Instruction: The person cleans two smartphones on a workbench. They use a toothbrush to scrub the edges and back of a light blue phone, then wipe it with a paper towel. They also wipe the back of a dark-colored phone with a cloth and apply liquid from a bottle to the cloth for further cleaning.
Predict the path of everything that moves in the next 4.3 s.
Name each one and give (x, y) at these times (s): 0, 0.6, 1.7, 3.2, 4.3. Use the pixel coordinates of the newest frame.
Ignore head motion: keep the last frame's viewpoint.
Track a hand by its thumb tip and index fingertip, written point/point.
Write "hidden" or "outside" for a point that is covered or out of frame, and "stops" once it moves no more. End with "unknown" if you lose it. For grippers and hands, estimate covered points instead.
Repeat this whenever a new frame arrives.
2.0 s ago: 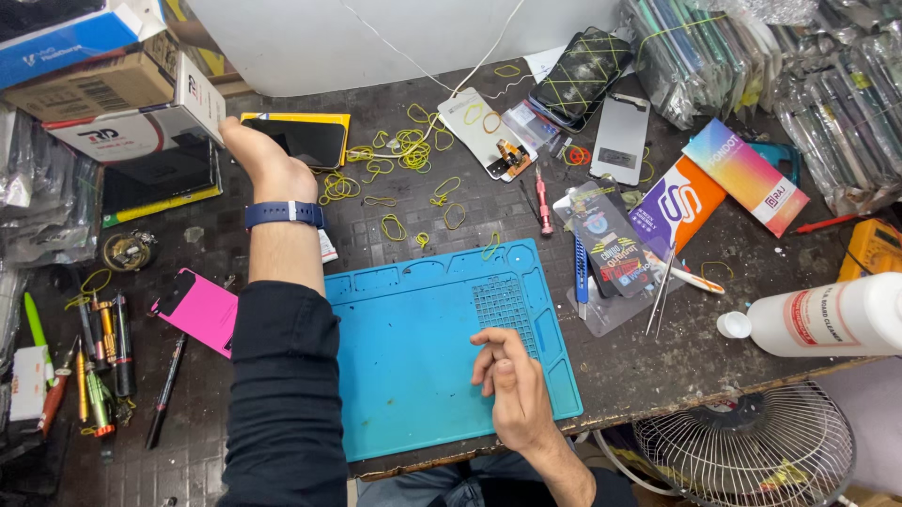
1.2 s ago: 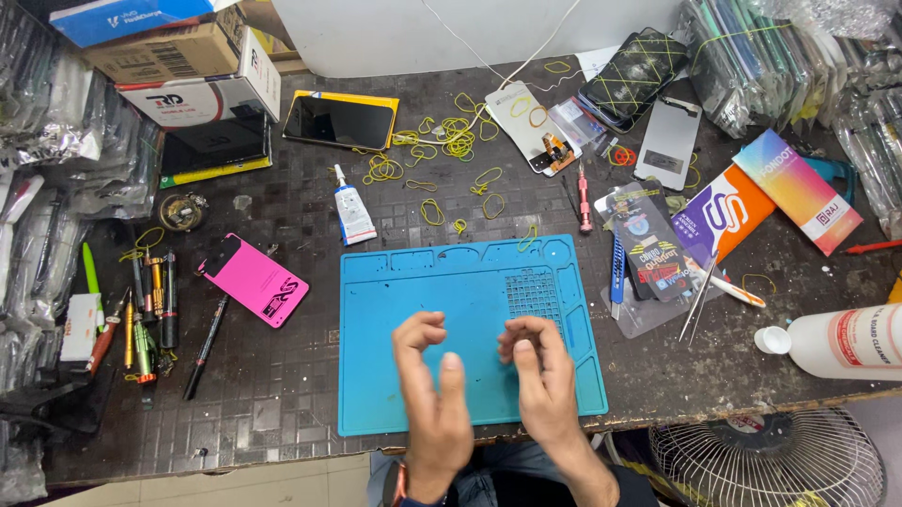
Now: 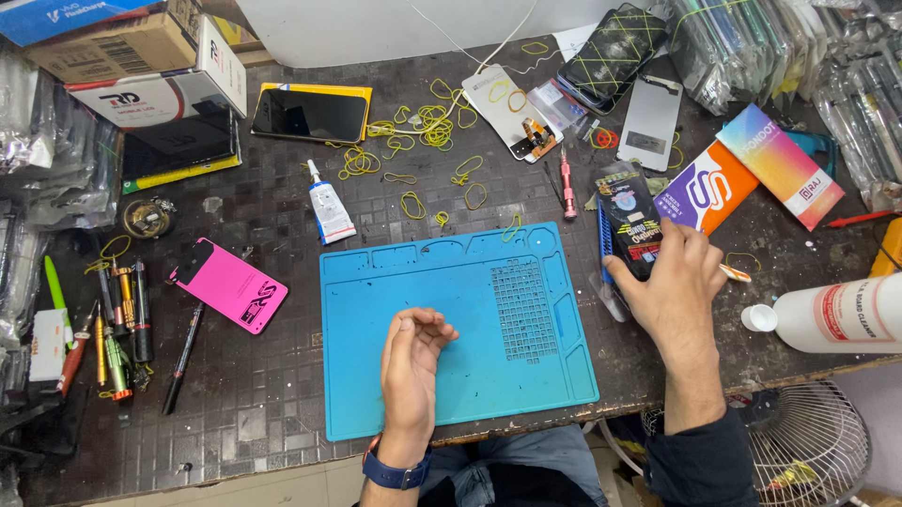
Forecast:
black printed screen protector packaging: (633, 223) (831, 191) (761, 237) stops
clear plastic parts pouch: (557, 107) (557, 107) (557, 107) (532, 103) (531, 103)
right hand: (608, 263)/(669, 219) (806, 280)/(831, 250) (503, 302)/(500, 275) (511, 145)/(547, 127) (520, 150)/(560, 108)

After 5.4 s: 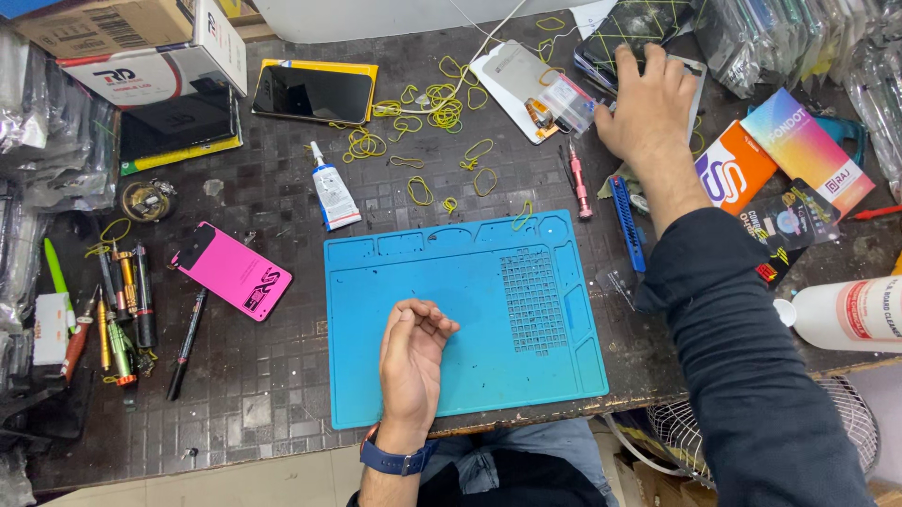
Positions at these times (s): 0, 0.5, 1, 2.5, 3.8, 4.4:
yellow and green LCD package: (183, 155) (183, 155) (183, 155) (149, 149) (190, 165) (436, 360)
left hand: (404, 310)/(424, 313) (403, 312)/(421, 313) (394, 320)/(419, 294) (377, 368)/(404, 346) (382, 318)/(410, 321) (319, 364)/(379, 298)
right hand: (597, 106)/(627, 45) (379, 130)/(381, 105) (222, 146)/(184, 105) (186, 147)/(229, 145) (277, 141)/(274, 153) (521, 378)/(497, 350)

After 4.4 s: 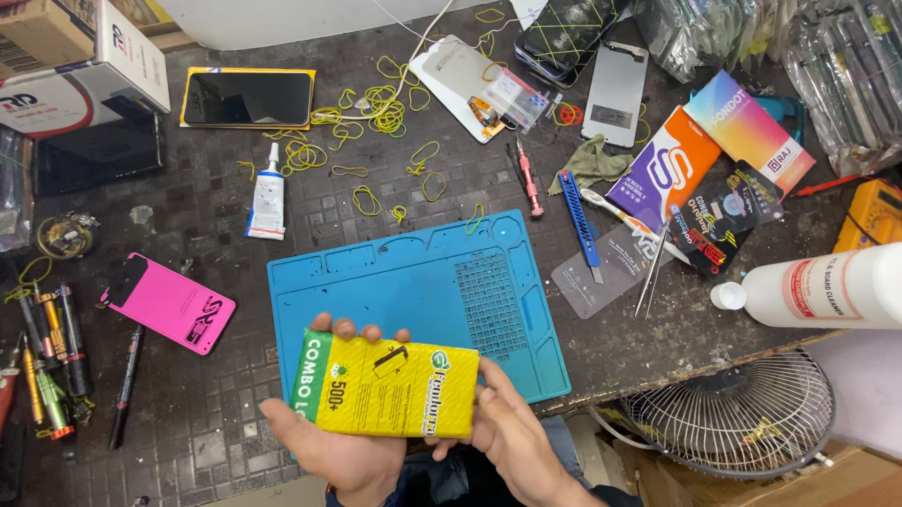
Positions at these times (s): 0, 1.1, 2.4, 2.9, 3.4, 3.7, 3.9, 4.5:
yellow and green LCD package: (386, 387) (395, 405) (254, 384) stops
light blue phone with cracked screen: hidden hidden (493, 345) (492, 349) (490, 353) (489, 356) (489, 357) (477, 379)
yellow rubber band: hidden hidden (518, 328) (517, 331) (516, 335) (516, 337) (516, 338) (498, 352)
yellow rubber band: hidden hidden hidden hidden hidden hidden (501, 364) (485, 386)
left hand: (256, 409)/(327, 322) (288, 406)/(328, 355) (502, 386)/(489, 387) (526, 336)/(513, 336) (538, 351)/(535, 344) (511, 358)/(510, 326) (501, 403)/(479, 312) (476, 414)/(459, 360)
right hand: (482, 390)/(458, 361) (484, 401)/(477, 400) (520, 356)/(535, 305) (415, 442)/(453, 378) (421, 429)/(459, 372) (454, 433)/(487, 385) (513, 400)/(535, 372) (523, 356)/(529, 333)

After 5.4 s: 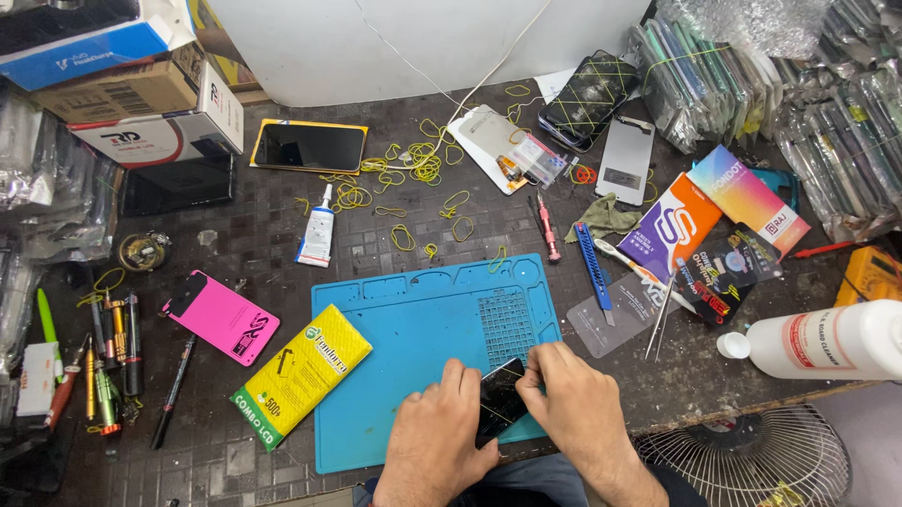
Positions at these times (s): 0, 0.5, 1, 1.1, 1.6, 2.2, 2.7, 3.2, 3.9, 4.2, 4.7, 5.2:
light blue phone with cracked screen: (488, 408) (487, 411) (484, 411) (484, 412) (479, 416) (452, 378) (432, 346) (437, 333) (421, 335) (412, 352) (392, 371) (444, 380)
yellow rubber band: (495, 413) (495, 415) (493, 413) (492, 414) (486, 420) (452, 392) (466, 401) (481, 374) (472, 331) (468, 312) (461, 277) (461, 277)
left hand: (492, 449)/(466, 395) (495, 449)/(467, 394) (495, 454)/(463, 390) (495, 452)/(465, 388) (487, 455)/(459, 392) (479, 402)/(433, 356) (462, 339)/(437, 323) (446, 332)/(429, 317) (418, 337)/(405, 317) (411, 345)/(408, 315) (343, 361)/(393, 314) (441, 355)/(426, 335)
right hand: (524, 375)/(536, 367) (515, 385)/(521, 377) (509, 373)/(523, 370) (512, 369)/(524, 366) (526, 371)/(530, 364) (606, 420)/(646, 407) (481, 408)/(483, 371) (464, 397)/(476, 361) (485, 357)/(459, 348) (486, 350)/(465, 353) (471, 293)/(457, 274) (473, 383)/(471, 356)

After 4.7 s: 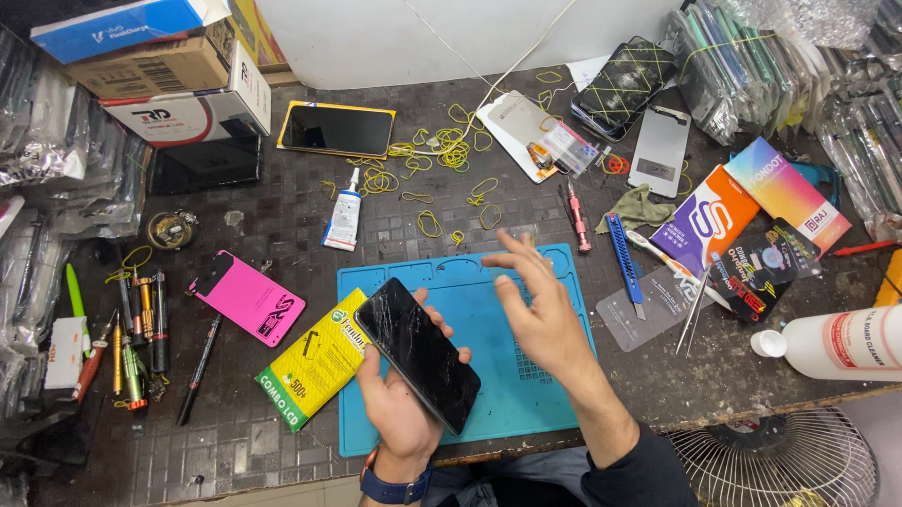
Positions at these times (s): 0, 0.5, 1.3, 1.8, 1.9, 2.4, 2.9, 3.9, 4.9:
light blue phone with cracked screen: (417, 355) (467, 367) (472, 378) (500, 384) (512, 383) (473, 381) (482, 394) (492, 400) (482, 395)
white and orange toothbrush: (679, 269) (679, 269) (679, 269) (679, 269) (679, 269) (679, 269) (671, 264) (751, 214) (529, 393)
left hand: (369, 343)/(419, 299) (466, 342)/(450, 321) (433, 329)/(479, 307) (443, 345)/(462, 362) (476, 363)/(454, 346) (503, 383)/(483, 329) (508, 392)/(492, 343) (506, 403)/(513, 351) (490, 404)/(505, 345)
right hand: (499, 281)/(485, 261) (496, 371)/(495, 345) (492, 461)/(489, 388) (514, 418)/(522, 375) (526, 401)/(533, 367) (572, 355)/(572, 328) (659, 275)/(674, 264) (738, 209)/(768, 211) (529, 408)/(521, 375)

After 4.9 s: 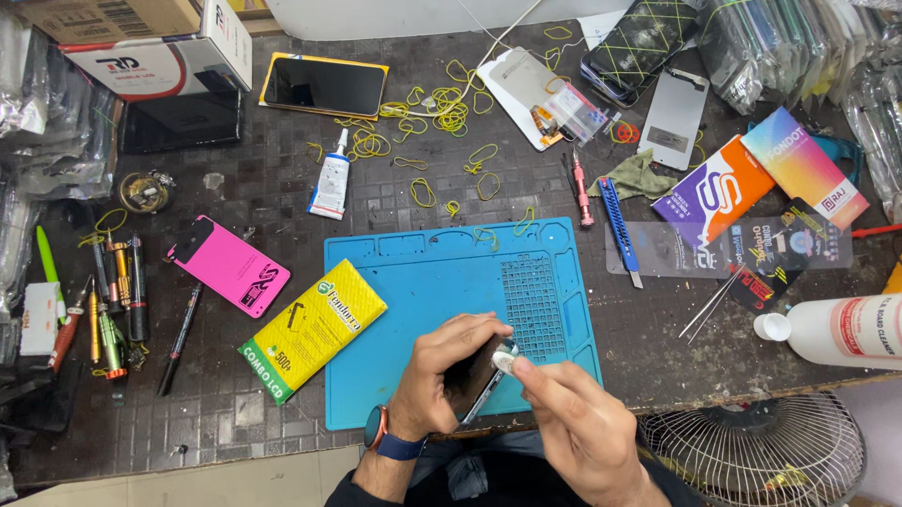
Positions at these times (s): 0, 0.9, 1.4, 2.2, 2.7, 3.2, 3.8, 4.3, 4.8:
white and orange toothbrush: (528, 380) (501, 411) (512, 392) (523, 393) stops
left hand: (485, 387)/(504, 327) (482, 405)/(503, 337) (487, 400)/(505, 336) (483, 402)/(503, 335) (478, 408)/(503, 344) (486, 410)/(499, 345) stops
right hand: (527, 393)/(520, 362) (518, 413)/(505, 383) (519, 412)/(510, 383) (521, 403)/(524, 374) (528, 397)/(532, 370) (527, 405)/(519, 373) (527, 411)/(520, 376) (547, 431)/(526, 374) (532, 417)/(520, 370)

